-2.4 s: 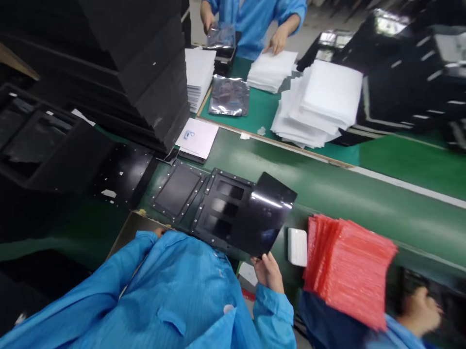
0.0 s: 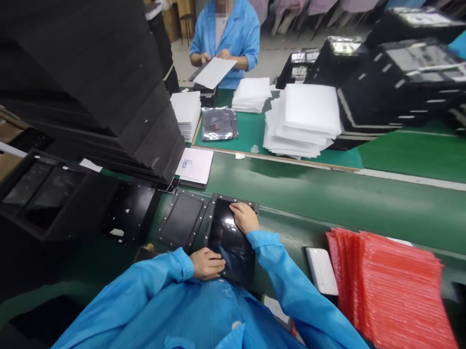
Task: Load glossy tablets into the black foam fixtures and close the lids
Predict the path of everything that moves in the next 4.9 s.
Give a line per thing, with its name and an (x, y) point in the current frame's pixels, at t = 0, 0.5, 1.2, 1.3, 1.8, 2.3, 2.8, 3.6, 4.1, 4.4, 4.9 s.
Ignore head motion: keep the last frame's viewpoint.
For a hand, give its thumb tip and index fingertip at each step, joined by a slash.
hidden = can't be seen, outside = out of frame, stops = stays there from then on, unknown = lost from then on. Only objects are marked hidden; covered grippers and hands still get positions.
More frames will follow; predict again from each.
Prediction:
black studded fixture lid: (182, 219) (182, 219) (191, 225) (195, 228) (234, 243) (231, 239) (231, 239) hidden hidden hidden hidden
black studded fixture lid: (130, 212) (130, 212) (130, 212) (130, 212) (130, 212) (130, 212) (138, 217) (224, 239) (229, 235) (228, 235) (205, 225)
left hand: (218, 278)/(226, 274) (190, 247)/(195, 237) (183, 231)/(183, 225) (195, 245)/(196, 239) (234, 282)/(236, 260) (196, 254)/(199, 239) (126, 230)/(111, 225) (197, 223)/(198, 214) (254, 265)/(246, 237) (258, 274)/(245, 237) (215, 263)/(214, 221)
right hand: (233, 213)/(227, 211) (226, 231)/(222, 222) (219, 278)/(213, 261) (219, 269)/(215, 252) (252, 247)/(242, 240) (288, 260)/(281, 253) (151, 233)/(157, 226) (241, 271)/(246, 261) (263, 249)/(268, 241) (267, 255)/(265, 245) (255, 252)/(258, 233)

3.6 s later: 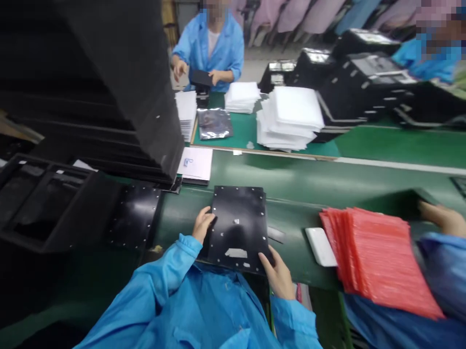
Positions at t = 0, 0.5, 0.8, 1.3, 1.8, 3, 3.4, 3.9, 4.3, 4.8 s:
black studded fixture lid: (238, 228) (242, 224) (240, 224) (224, 214) hidden (190, 217) stops
glossy black tablet: hidden hidden hidden (264, 226) (253, 225) (13, 187) (44, 201) (53, 199) stops
left hand: (212, 215)/(210, 207) (271, 246)/(259, 222) (275, 255)/(258, 223) (243, 246)/(234, 208) (225, 225)/(217, 212) outside (59, 209)/(60, 208) (106, 202)/(112, 200) (209, 231)/(211, 229) (242, 265)/(237, 258)
right hand: (262, 253)/(263, 244) (273, 233)/(275, 226) (280, 236)/(277, 228) (268, 236)/(267, 219) (267, 249)/(262, 229) (165, 242)/(164, 235) (169, 247)/(168, 240) (162, 254)/(161, 246) (262, 239)/(262, 251) (341, 200)/(338, 197)

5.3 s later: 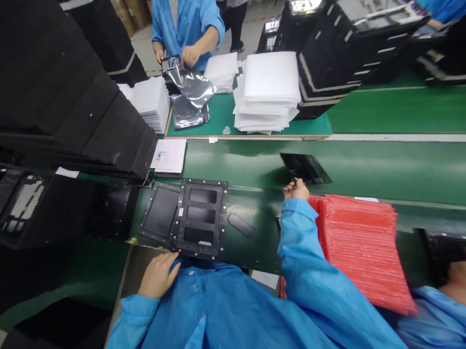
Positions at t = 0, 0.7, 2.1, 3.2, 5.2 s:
black studded fixture lid: (160, 211) (160, 211) (160, 211) (157, 209) (148, 221)
glossy black tablet: (306, 169) (212, 215) (206, 216) (215, 214) hidden
left hand: (176, 263)/(179, 254) (139, 246)/(145, 240) (188, 182)/(186, 180) (154, 224)/(160, 215) (105, 220)/(96, 217)
right hand: (297, 173)/(296, 184) (197, 245)/(204, 245) (220, 188)/(222, 185) (194, 219)/(195, 209) (135, 230)/(146, 219)

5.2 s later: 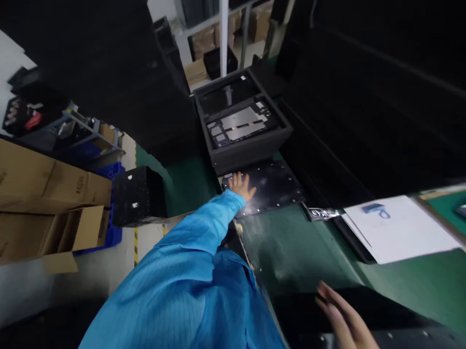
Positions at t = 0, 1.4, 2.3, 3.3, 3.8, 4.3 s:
black studded fixture lid: (262, 187) outside outside hidden hidden (314, 265)
glossy black tablet: hidden hidden hidden (335, 323) outside (291, 239)
left hand: (253, 190)/(247, 176) outside outside outside/(377, 318) outside/(375, 313) (294, 211)/(290, 222)
right hand: (336, 303)/(330, 283) outside outside outside outside (299, 298)/(296, 273)

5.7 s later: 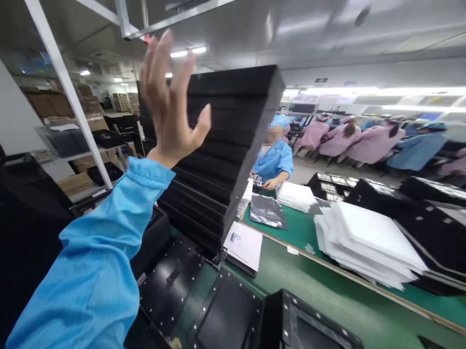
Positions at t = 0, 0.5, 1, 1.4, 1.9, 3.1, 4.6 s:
black foam tray: (211, 82) (295, 66) (105, 172) (120, 208) (130, 212) (124, 210) (124, 210)
left hand: (204, 103)/(175, 59) (333, 79)/(234, 49) (114, 233)/(93, 231) (128, 249)/(113, 249) (135, 252)/(126, 245) (158, 255)/(153, 251) (292, 299)/(282, 283)

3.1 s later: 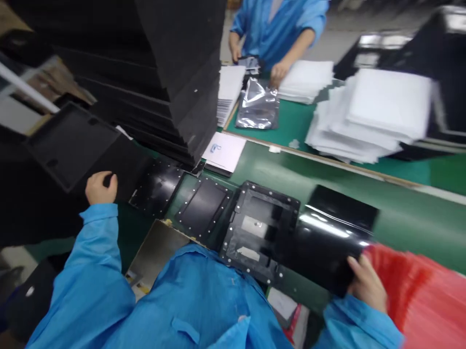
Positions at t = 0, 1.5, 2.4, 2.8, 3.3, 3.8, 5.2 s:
black studded fixture lid: (204, 207) (204, 207) (204, 207) (205, 205) (216, 211) (270, 240) (255, 227)
glossy black tablet: hidden (262, 233) (262, 229) (254, 220) (269, 233) hidden hidden
black studded fixture with lid: (157, 187) (157, 187) (157, 187) (157, 187) (157, 187) (157, 187) (173, 205)
left hand: (118, 176)/(115, 174) (253, 185)/(249, 176) (240, 269)/(247, 265) (199, 212)/(198, 199) (207, 219)/(209, 209) (266, 285)/(265, 251) (161, 203)/(161, 202)

